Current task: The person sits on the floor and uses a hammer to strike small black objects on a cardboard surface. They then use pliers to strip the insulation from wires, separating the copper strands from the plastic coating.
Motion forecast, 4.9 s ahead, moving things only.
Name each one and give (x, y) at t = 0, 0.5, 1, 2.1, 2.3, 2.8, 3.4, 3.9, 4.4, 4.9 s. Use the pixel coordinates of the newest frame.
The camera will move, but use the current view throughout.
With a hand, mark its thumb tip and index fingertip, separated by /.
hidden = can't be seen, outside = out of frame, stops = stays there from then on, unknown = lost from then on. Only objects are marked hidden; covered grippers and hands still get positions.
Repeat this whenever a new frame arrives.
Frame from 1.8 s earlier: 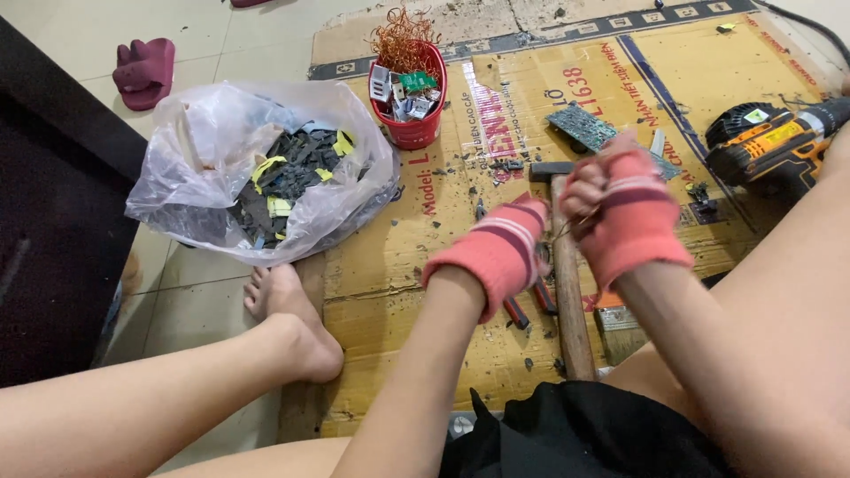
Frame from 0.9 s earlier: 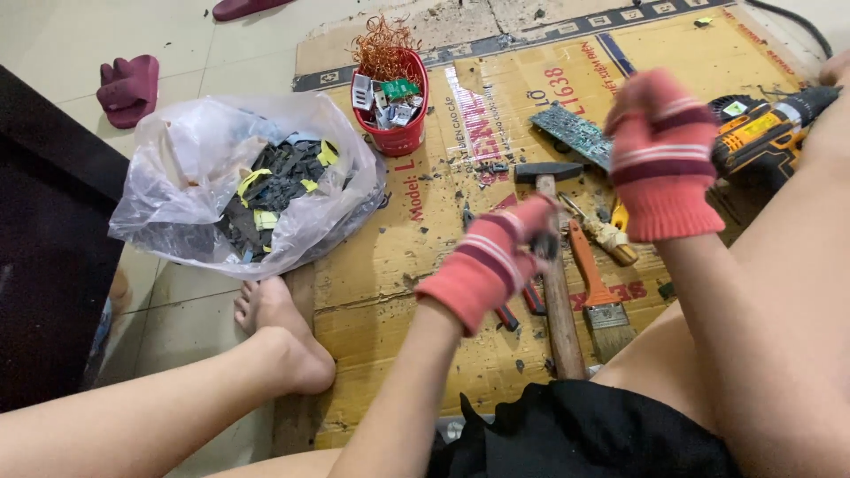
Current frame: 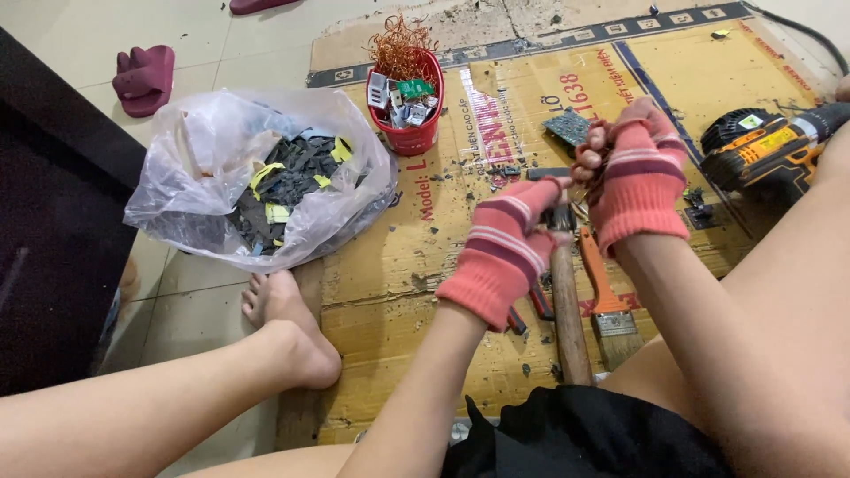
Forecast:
small black coil core: (559, 216) (474, 177) (490, 192) (557, 255) (581, 233) (474, 186) (563, 207) (503, 199) (565, 195) (523, 192)
copper wire bundle: (587, 183) (519, 173) hidden (644, 185) (666, 158) (510, 205) (580, 166) (588, 156) (673, 161) (677, 142)
left hand: (552, 241)/(570, 186) (461, 170)/(464, 163) (466, 185)/(465, 185) (557, 253)/(577, 227) (575, 246)/(595, 193) (489, 203)/(475, 174) (548, 217)/(571, 173) (492, 202)/(484, 184) (565, 214)/(568, 164) (519, 242)/(525, 205)
right hand: (619, 109)/(618, 101) (553, 165)/(564, 189) (579, 162)/(584, 184) (740, 116)/(689, 136) (713, 110)/(716, 108) (520, 219)/(512, 221) (610, 112)/(592, 120) (630, 91)/(622, 109) (748, 105)/(721, 119) (771, 79)/(733, 99)

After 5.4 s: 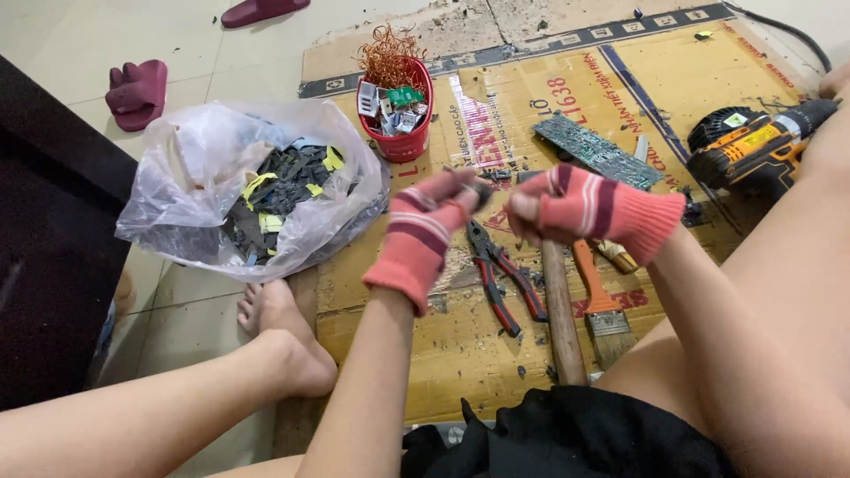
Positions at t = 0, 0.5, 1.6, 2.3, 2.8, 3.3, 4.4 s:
small black coil core: (477, 194) (526, 247) (522, 265) (458, 211) (486, 211) (488, 220) (486, 208)
copper wire bundle: (518, 212) (557, 203) (580, 204) (478, 211) (503, 203) (542, 183) (500, 205)
left hand: (481, 197)/(484, 171) (533, 260)/(538, 239) (515, 275)/(522, 259) (465, 222)/(467, 204) (485, 221)/(489, 207) (487, 229)/(493, 215) (435, 193)/(446, 188)
right hand: (511, 186)/(514, 220) (577, 121)/(556, 138) (628, 86)/(615, 114) (476, 213)/(489, 233) (510, 191)/(504, 200) (540, 129)/(535, 149) (504, 179)/(498, 189)

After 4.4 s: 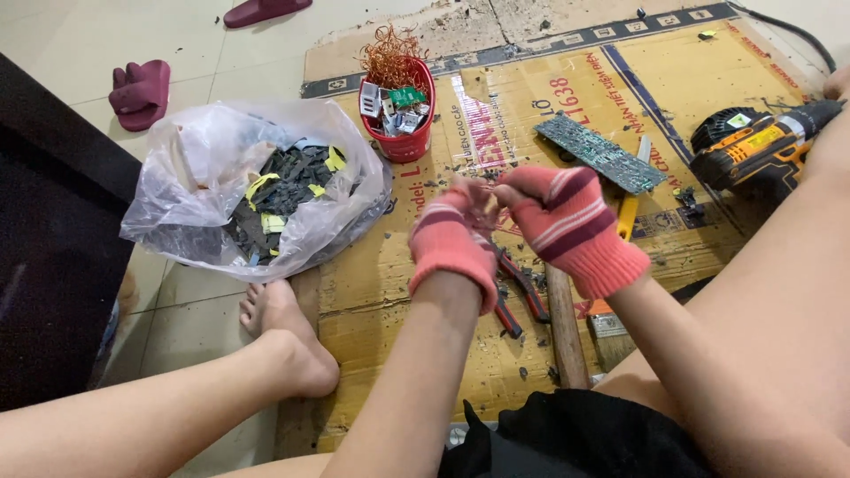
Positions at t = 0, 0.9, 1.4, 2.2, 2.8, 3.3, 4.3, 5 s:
small black coil core: (483, 206) (523, 183) (448, 225) hidden hidden hidden hidden hidden
copper wire bundle: (497, 203) (554, 181) (540, 172) (545, 201) (538, 215) (529, 212) (543, 175) (536, 192)
left hand: (432, 192)/(443, 186) (529, 200)/(518, 199) (556, 183)/(525, 193) (523, 217)/(526, 205) (514, 187)/(519, 201) (508, 178)/(509, 182) (491, 170)/(495, 171) (509, 197)/(518, 187)
right hand: (501, 176)/(495, 186) (580, 114)/(560, 109) (565, 113)/(547, 101) (553, 179)/(547, 158) (530, 189)/(531, 185) (574, 141)/(559, 142) (554, 151)/(555, 143) (543, 171)/(545, 166)

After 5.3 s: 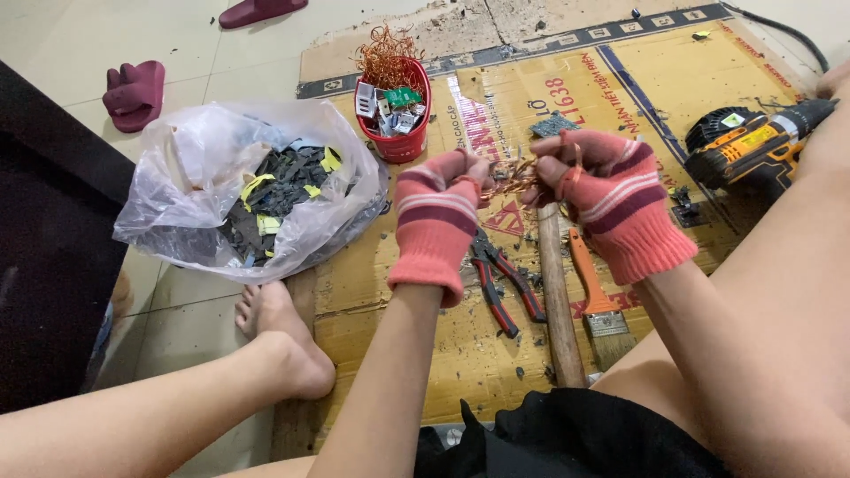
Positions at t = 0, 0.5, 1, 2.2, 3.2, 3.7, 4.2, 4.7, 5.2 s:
copper wire bundle: (517, 179) (505, 198) (499, 206) (523, 189) (521, 169) (533, 144) (508, 171) (498, 187) (531, 192)
left hand: (485, 167)/(488, 161) (465, 161)/(463, 161) (432, 174)/(435, 173) (462, 160)/(453, 174) (499, 172)/(498, 178) (502, 151)/(508, 153) (487, 160)/(486, 163) (465, 159)/(459, 165) (510, 159)/(488, 168)
right hand: (535, 160)/(534, 147) (520, 176)/(520, 167) (508, 181)/(505, 173) (537, 166)/(539, 154) (484, 185)/(490, 103) (497, 135)/(498, 157) (483, 148)/(495, 160) (485, 197)/(486, 191) (511, 170)/(511, 189)

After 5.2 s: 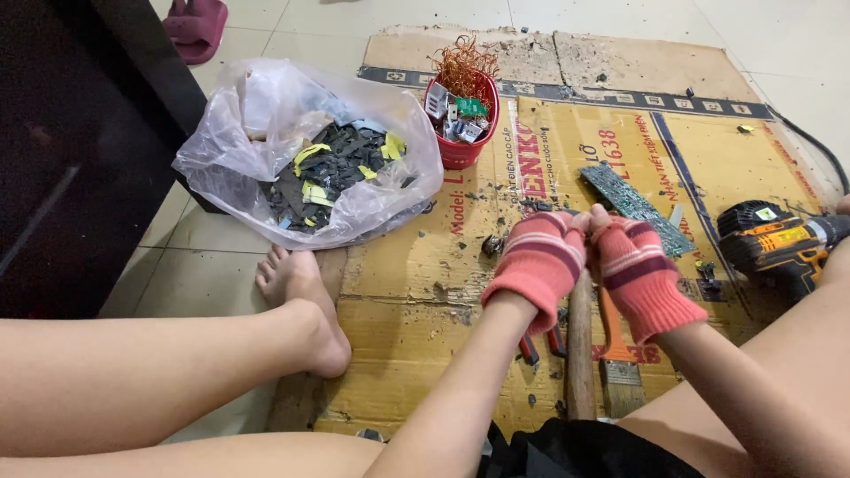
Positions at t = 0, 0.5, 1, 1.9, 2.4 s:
small black coil core: (491, 246) (491, 246) (491, 246) (491, 246) (509, 231)
copper wire bundle: (588, 236) (546, 231) (490, 103) (488, 119) (488, 119)
left hand: (580, 201)/(549, 203) (537, 195)/(501, 197) (474, 221)/(456, 223) (464, 210)/(455, 212) (514, 223)/(506, 224)
right hand: (580, 211)/(573, 228) (548, 212)/(558, 225) (485, 88)/(493, 99) (555, 172)/(546, 162) (613, 263)/(595, 262)

